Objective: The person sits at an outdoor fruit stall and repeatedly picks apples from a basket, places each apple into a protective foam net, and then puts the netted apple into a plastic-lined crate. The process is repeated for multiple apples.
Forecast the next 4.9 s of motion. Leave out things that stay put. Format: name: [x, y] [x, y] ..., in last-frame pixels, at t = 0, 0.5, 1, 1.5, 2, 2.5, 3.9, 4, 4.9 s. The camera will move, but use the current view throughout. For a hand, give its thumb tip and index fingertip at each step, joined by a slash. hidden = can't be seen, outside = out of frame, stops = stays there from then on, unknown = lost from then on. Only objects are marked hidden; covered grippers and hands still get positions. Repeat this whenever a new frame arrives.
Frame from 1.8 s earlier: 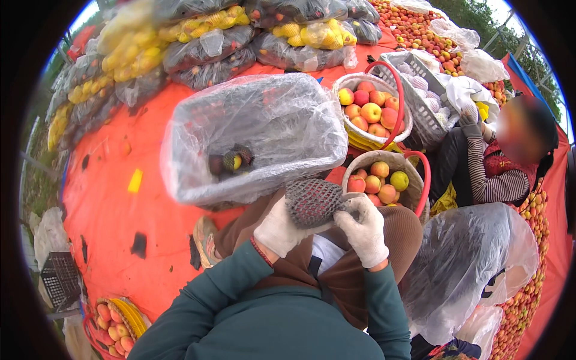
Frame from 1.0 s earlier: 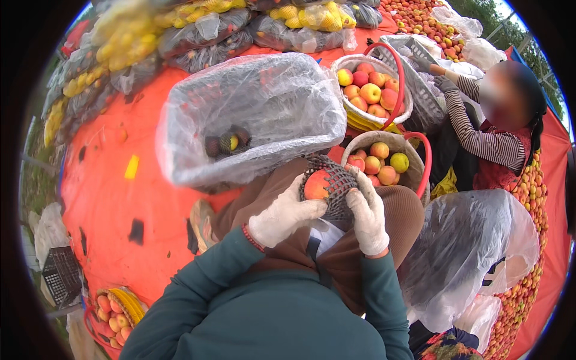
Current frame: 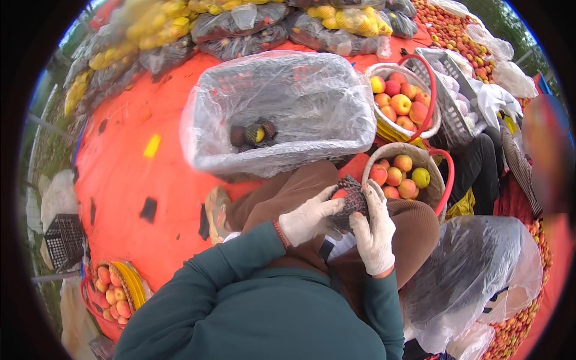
red apple: [344, 200] [342, 198] [255, 108] [255, 113] [247, 113] stops
black foam net: [349, 203] [343, 206] [256, 108] [255, 113] [247, 113] stops
black foam net: hidden hidden hidden hidden hidden [495, 294] [350, 252] [341, 248] [329, 194]
left hand: [342, 199]/[350, 190] [340, 203]/[345, 178] [257, 114]/[247, 100] [242, 103]/[249, 102] [363, 227]/[366, 229] [357, 251]/[361, 250] [361, 235]/[382, 216] [345, 231]/[360, 219] [318, 167]/[347, 177]
right hand: [356, 215]/[369, 187] [352, 192]/[351, 181] [412, 175]/[406, 171] [491, 243]/[490, 238] [497, 329]/[498, 327] [494, 299]/[494, 300] [367, 248]/[368, 228] [367, 244]/[365, 231] [349, 188]/[347, 174]

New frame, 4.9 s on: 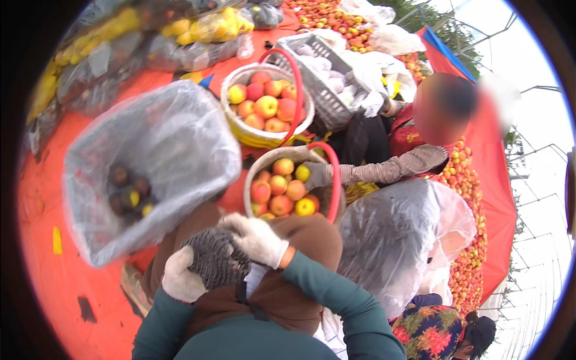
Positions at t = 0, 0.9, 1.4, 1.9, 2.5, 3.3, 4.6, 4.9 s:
black foam net: [216, 256] [230, 235] [214, 212] [202, 258] [248, 313] [233, 279] [125, 180] [108, 190]
large red-orange apple: hidden [261, 189] [282, 164] [242, 260] [261, 327] [212, 294] [124, 179] [109, 188]
left hand: [190, 247]/[224, 236] [228, 236]/[240, 226] [228, 236]/[227, 214] [254, 272]/[234, 227] [234, 331]/[259, 299] [195, 292]/[212, 261] [127, 182]/[123, 166] [180, 217]/[185, 209]
right hand: [234, 236]/[226, 221] [256, 202]/[255, 186] [294, 163]/[287, 154] [276, 245]/[256, 224] [260, 290]/[246, 277] [258, 265]/[258, 257] [294, 250]/[293, 240] [412, 267]/[414, 264]

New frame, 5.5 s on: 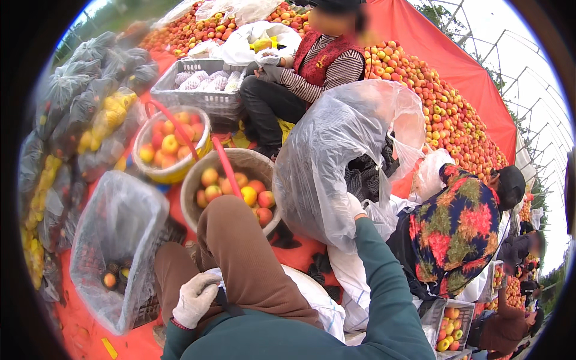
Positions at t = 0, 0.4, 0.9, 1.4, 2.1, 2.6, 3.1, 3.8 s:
black foam net: hidden hidden [406, 167] [234, 206] [165, 256] [198, 274] [213, 277] [270, 288]
left hand: [211, 288]/[217, 281] [234, 294]/[237, 286] [213, 283]/[223, 273] [195, 260]/[180, 219] [157, 264]/[151, 247] [171, 271]/[179, 253] [202, 290]/[208, 281] [269, 314]/[284, 287]
right hand: [338, 193]/[331, 192] [342, 205]/[335, 201] [411, 183]/[416, 177] [237, 220]/[233, 205] [224, 279]/[218, 271] [200, 265]/[195, 252] [211, 253]/[206, 241] [246, 247]/[237, 258]

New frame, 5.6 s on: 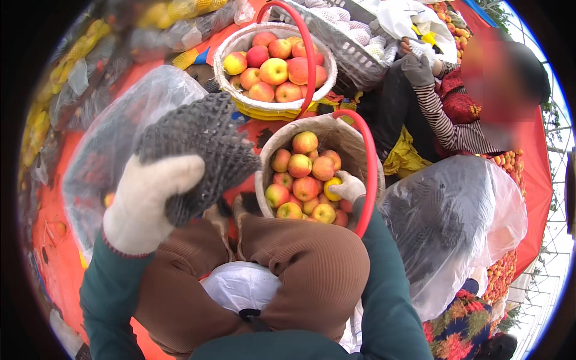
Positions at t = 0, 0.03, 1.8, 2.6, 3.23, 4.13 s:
black foam net: [200, 148] [213, 146] [151, 218] [145, 115] [110, 123] [123, 177]
yellow-orange apple: [334, 188] [337, 190] [142, 158] [147, 134] [114, 126] [123, 177]
left hand: [195, 177]/[211, 155] [196, 174]/[212, 152] [63, 177]/[131, 119] [156, 133]/[150, 81] [126, 121]/[127, 84] [143, 134]/[149, 113]
right hand: [330, 188]/[336, 173] [330, 189]/[336, 174] [160, 207]/[154, 139] [220, 122]/[223, 102] [268, 81]/[256, 78] [240, 141]/[238, 137]

